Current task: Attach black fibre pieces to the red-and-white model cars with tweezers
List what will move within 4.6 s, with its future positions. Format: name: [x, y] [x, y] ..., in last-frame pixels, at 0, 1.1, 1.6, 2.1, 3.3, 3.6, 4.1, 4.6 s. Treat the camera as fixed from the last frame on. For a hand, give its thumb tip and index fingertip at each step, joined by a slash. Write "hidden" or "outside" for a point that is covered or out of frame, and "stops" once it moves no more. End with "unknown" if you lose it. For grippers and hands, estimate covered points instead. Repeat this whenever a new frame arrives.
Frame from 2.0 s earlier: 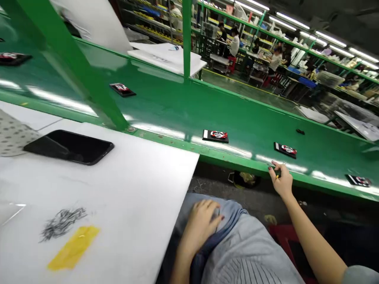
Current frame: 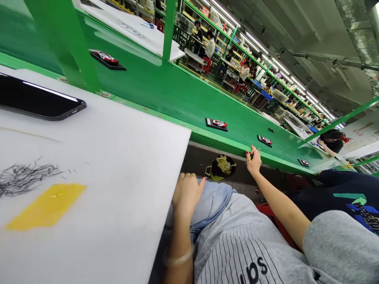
black tweezers with yellow band: [252, 154] hidden [127, 66] [168, 80] outside hidden [150, 160] [132, 115]
red-and-white model car on black base: [108, 59] [108, 54] [117, 60] [158, 76] [135, 223] [137, 220] [137, 221] [140, 223]
thin glue needle with black knob: hidden hidden hidden hidden hidden outside [134, 183] [92, 143]
right hand: [248, 152]/[248, 152] [103, 41]/[106, 40] [131, 58]/[130, 69] [156, 75]/[160, 80] unknown

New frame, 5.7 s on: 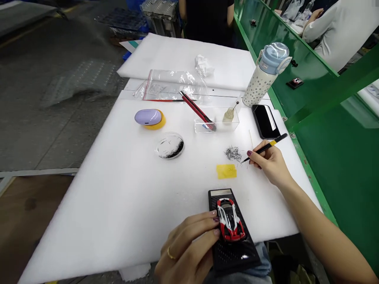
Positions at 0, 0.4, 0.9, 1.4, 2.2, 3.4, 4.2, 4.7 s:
black tweezers with yellow band: [264, 148] [264, 145] [265, 146] [271, 147] [271, 147] [264, 179] [266, 172] [269, 211]
left hand: [210, 236]/[219, 232] [210, 241]/[215, 238] [214, 250]/[214, 240] [213, 246]/[214, 239] [215, 247]/[215, 239] [226, 234]/[224, 201] [213, 256]/[216, 231] [216, 238]/[217, 230]
right hand: [244, 152]/[254, 154] [244, 148]/[254, 149] [245, 150]/[253, 151] [252, 151]/[261, 152] [249, 149]/[260, 152] [238, 190]/[250, 190] [244, 173]/[256, 178] [255, 209]/[262, 214]

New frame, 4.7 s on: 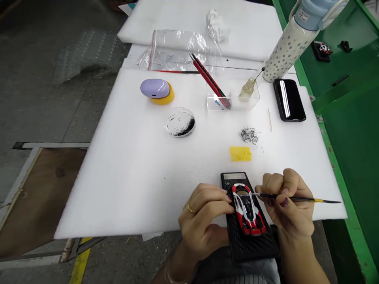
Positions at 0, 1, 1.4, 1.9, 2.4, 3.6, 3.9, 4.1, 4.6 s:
black tweezers with yellow band: [296, 199] [293, 199] [293, 199] [356, 246] [332, 220] outside outside outside outside
red-and-white model car on black base: [248, 211] [248, 205] [250, 205] [306, 227] [353, 257] [372, 225] hidden hidden hidden
red-and-white model car on black base: [340, 80] [340, 80] [340, 80] [340, 80] [340, 80] [340, 80] [340, 80] [340, 80] outside
left hand: [234, 220]/[233, 212] [237, 218]/[232, 211] [234, 214]/[232, 212] [286, 218]/[273, 226] [284, 210]/[281, 194] [283, 226]/[262, 194] [236, 201]/[236, 203] unknown
right hand: [279, 195]/[286, 201] [273, 199]/[284, 204] [274, 198]/[283, 204] [317, 219]/[309, 213] [299, 213]/[317, 208] [344, 209]/[360, 206] outside outside outside

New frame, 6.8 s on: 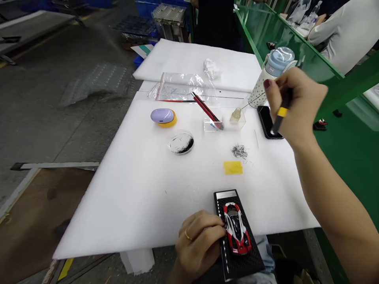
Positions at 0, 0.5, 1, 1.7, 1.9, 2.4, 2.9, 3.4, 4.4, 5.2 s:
black tweezers with yellow band: [284, 106] [280, 152] [268, 145] [269, 149] [270, 150] [273, 152] [271, 151] [268, 167] [271, 212] [270, 212]
thin glue needle with black knob: [252, 101] [238, 103] stops
right hand: [265, 76]/[276, 95] [255, 146]/[253, 144] [251, 150]/[259, 150] [247, 155]/[257, 156] [247, 154]/[257, 158] [249, 154]/[261, 159] [248, 154]/[261, 159] [242, 166]/[256, 170] [257, 212]/[266, 218] [254, 214]/[263, 219]

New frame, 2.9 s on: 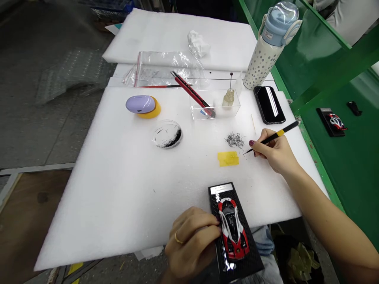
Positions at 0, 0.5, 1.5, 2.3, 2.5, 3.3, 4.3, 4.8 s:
black tweezers with yellow band: [271, 138] [267, 156] [271, 208] [270, 207] [271, 208] [349, 246] [327, 203] [300, 195]
red-and-white model car on black base: [233, 229] [233, 230] [234, 226] [235, 226] [235, 226] [262, 214] [271, 203] [273, 202]
left hand: [219, 229]/[220, 232] [219, 232]/[221, 233] [221, 226]/[223, 228] [222, 226]/[222, 226] [222, 228]/[222, 228] [251, 211]/[259, 224] [273, 212]/[267, 197] [280, 216]/[265, 196]
right hand: [245, 143]/[259, 148] [237, 156]/[254, 160] [256, 209]/[266, 213] [253, 211]/[263, 214] [253, 210]/[264, 214] [312, 214]/[299, 213] [308, 181]/[281, 182] [280, 189]/[268, 189]

